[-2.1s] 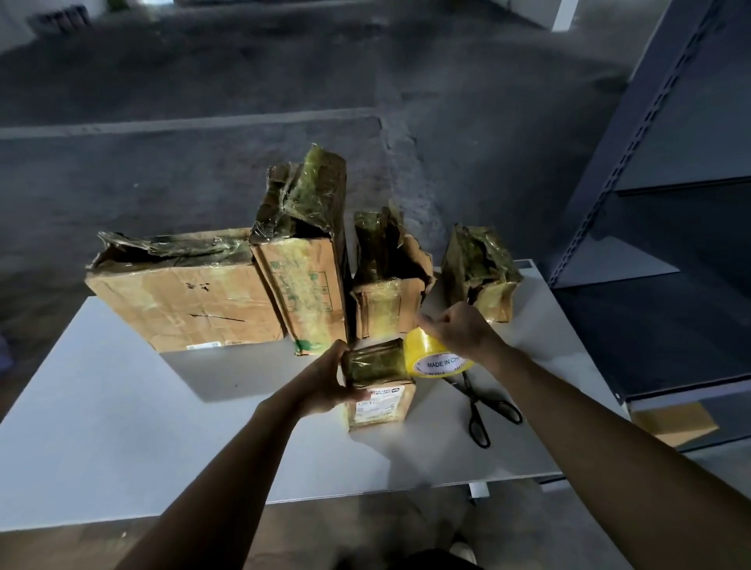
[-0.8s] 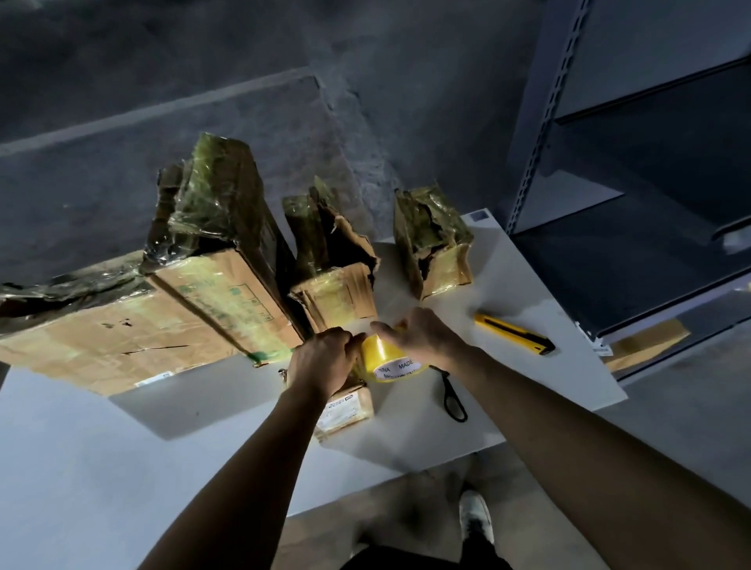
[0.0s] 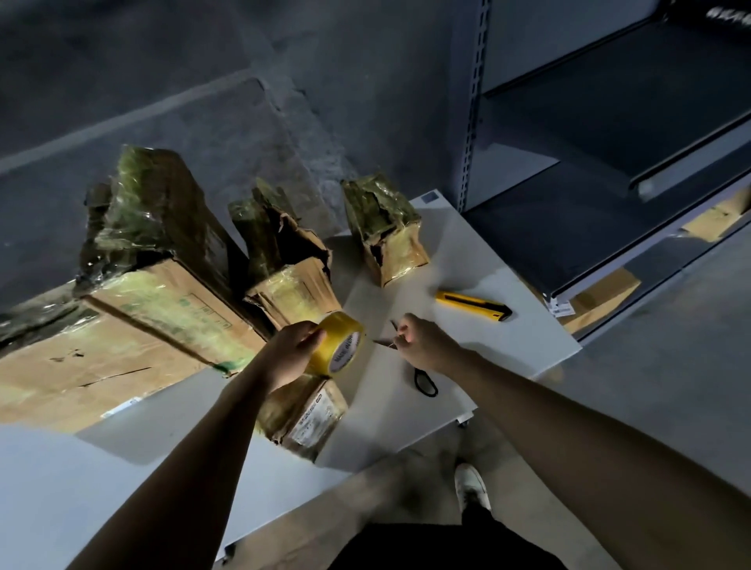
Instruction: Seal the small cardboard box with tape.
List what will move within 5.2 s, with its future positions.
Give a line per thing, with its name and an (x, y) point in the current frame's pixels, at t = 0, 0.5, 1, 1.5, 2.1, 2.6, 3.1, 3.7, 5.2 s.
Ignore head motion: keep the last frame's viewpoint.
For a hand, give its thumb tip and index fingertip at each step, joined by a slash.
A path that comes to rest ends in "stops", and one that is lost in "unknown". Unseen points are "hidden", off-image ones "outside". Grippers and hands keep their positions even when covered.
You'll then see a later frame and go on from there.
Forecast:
yellow tape roll: (336, 344) (333, 341) (331, 339) (325, 337) (314, 327) (314, 321) (319, 321) (331, 319) (374, 340)
black-handled scissors: (414, 362) (415, 357) (410, 358) (369, 343) (371, 369) (362, 373) (337, 370) (344, 374) (351, 369)
left hand: (324, 330)/(323, 343) (323, 326)/(320, 335) (321, 327)/(318, 328) (310, 329)/(312, 331) (296, 330)/(296, 325) (291, 332)/(292, 323) (296, 332)/(299, 322) (308, 330)/(315, 339) (302, 344)/(305, 329)
right hand: (395, 338)/(403, 331) (423, 376)/(434, 344) (422, 372)/(424, 358) (356, 353)/(366, 348) (376, 380)/(384, 380) (364, 385)/(374, 384) (344, 382)/(357, 384) (334, 383)/(363, 382) (359, 359)/(366, 306)

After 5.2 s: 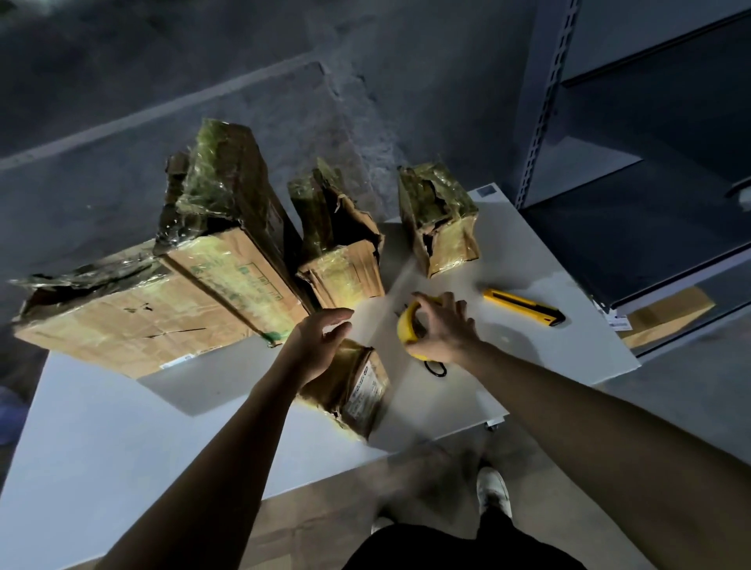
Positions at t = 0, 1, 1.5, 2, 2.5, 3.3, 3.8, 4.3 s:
small cardboard box with white label: (347, 385) (343, 392) (344, 363) (339, 356) (332, 375) (342, 371) stops
yellow tape roll: (418, 329) (442, 337) stops
left hand: (348, 324)/(351, 310) (321, 318)/(321, 314) (363, 360)/(325, 317) (294, 304)/(303, 310) (280, 315)/(305, 330) (339, 351)/(317, 377) (311, 370)/(330, 381) (329, 365)/(335, 394)
right hand: (401, 346)/(412, 294) (339, 353)/(376, 360) (372, 325)/(373, 337) (338, 304)/(331, 319) (338, 371)/(344, 326) (337, 364)/(381, 338) (376, 339)/(385, 358) (363, 345)/(387, 356)

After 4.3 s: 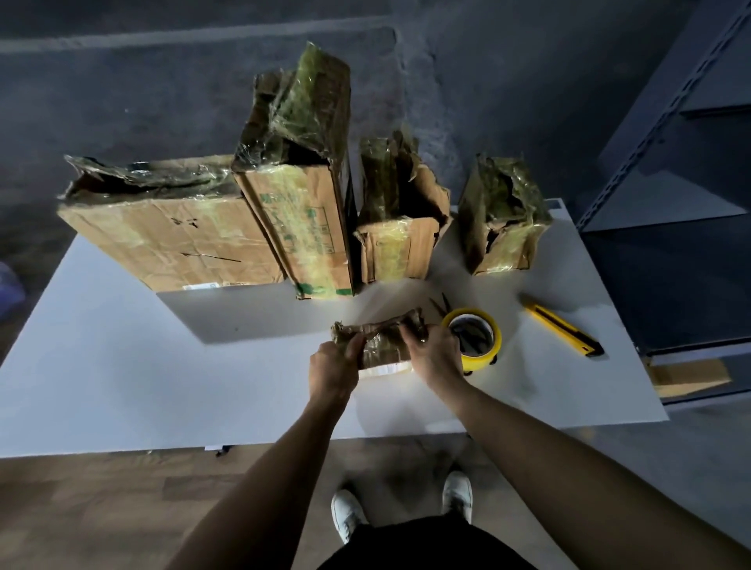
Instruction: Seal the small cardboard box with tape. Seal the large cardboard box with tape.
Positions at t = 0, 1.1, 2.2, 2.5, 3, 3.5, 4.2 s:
small cardboard box with white label: (381, 344) (369, 339) (182, 313) (134, 306) (66, 287) (82, 276) (80, 281)
left hand: (362, 332)/(359, 362) (334, 326)/(325, 355) (149, 324)/(144, 328) (101, 317)/(89, 312) (14, 290)/(22, 290) (28, 274)/(24, 265) (75, 193)/(54, 154)
right hand: (402, 322)/(418, 340) (404, 319)/(405, 339) (187, 309)/(200, 306) (139, 309)/(138, 298) (52, 289)/(56, 285) (48, 271)/(74, 256) (112, 208)/(96, 214)

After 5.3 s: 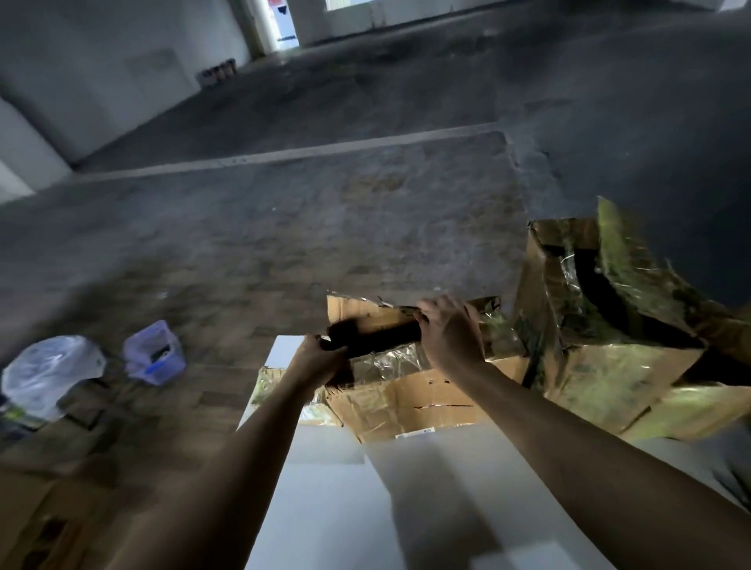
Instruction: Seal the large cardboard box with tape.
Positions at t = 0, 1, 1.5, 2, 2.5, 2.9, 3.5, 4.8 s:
large wide cardboard box: (420, 370) (417, 467) (420, 494) (467, 514) (493, 508) (482, 510) (482, 525) (447, 510)
left hand: (353, 350)/(341, 346) (314, 514)/(334, 482) (344, 513)/(351, 514) (478, 522)/(440, 504) (499, 528)/(511, 543) (545, 538)/outside outside/(596, 513) (596, 545)/(563, 462)
right hand: (423, 315)/(418, 313) (382, 479)/(435, 421) (450, 496)/(457, 479) outside/(539, 507) (603, 567)/(603, 499) (600, 551)/(583, 546) outside outside

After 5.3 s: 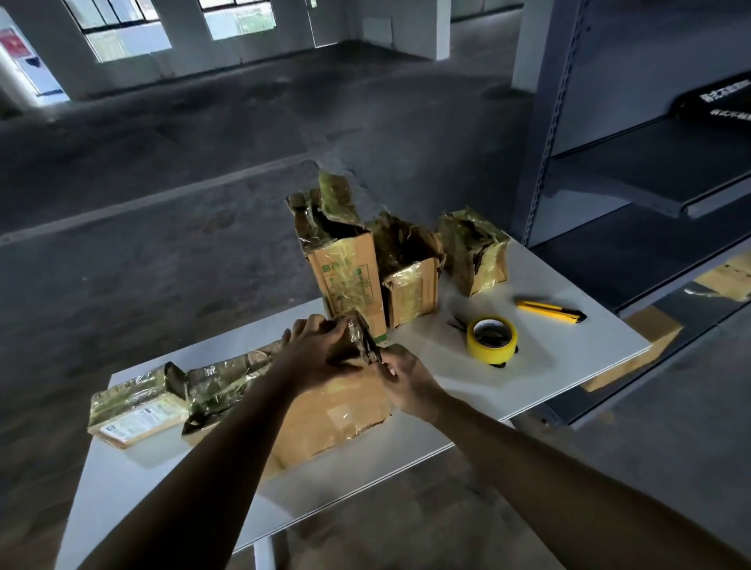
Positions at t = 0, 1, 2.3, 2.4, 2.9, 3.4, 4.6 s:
yellow tape roll: (492, 340) (492, 340) (483, 305) (477, 307) (468, 307) (449, 309) (488, 219)
left hand: (361, 369)/(345, 315) (408, 316)/(398, 300) (469, 312)/(436, 293) (469, 310)/(441, 295) (453, 306)/(449, 287) (442, 299)/(426, 292) (480, 218)/(503, 225)
right hand: (378, 376)/(378, 372) (416, 349)/(406, 336) (485, 318)/(489, 316) (484, 317)/(488, 315) (462, 291)/(456, 302) (447, 298)/(438, 299) (485, 219)/(470, 211)

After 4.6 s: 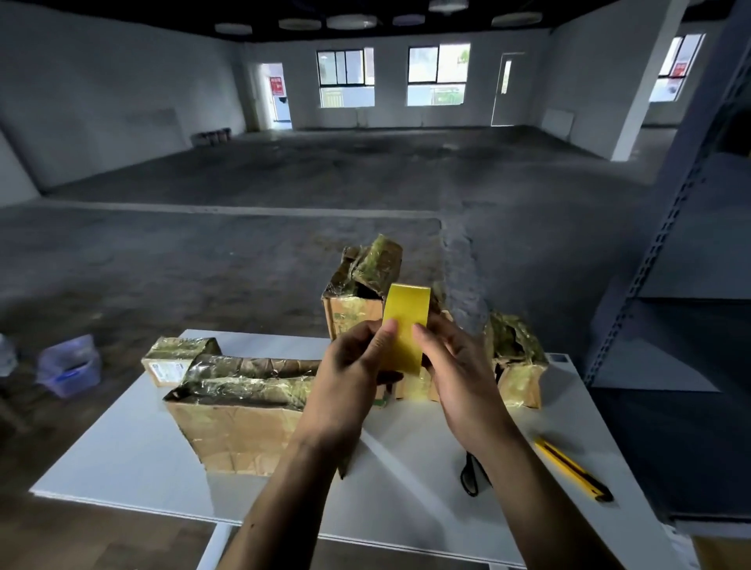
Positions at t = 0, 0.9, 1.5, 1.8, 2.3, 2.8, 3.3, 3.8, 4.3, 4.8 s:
yellow tape roll: (405, 328) (400, 325) (394, 339) (399, 354) (404, 348) (398, 313) (406, 323) (402, 326) (395, 350) (390, 369)
left hand: (395, 324)/(416, 339) (389, 322)/(410, 319) (395, 336)/(393, 306) (380, 322)/(379, 315) (393, 316)/(401, 337) (369, 313)/(392, 316) (382, 324)/(385, 288) (370, 318)/(370, 324) (350, 327)/(355, 323) (349, 356)/(356, 353)
right hand: (414, 327)/(399, 315) (420, 305)/(399, 323) (405, 342)/(396, 353) (419, 335)/(401, 336) (449, 262)/(434, 284) (390, 344)/(388, 328) (400, 336)/(394, 318) (384, 346)/(383, 343) (369, 364)/(379, 343) (364, 387)/(381, 341)

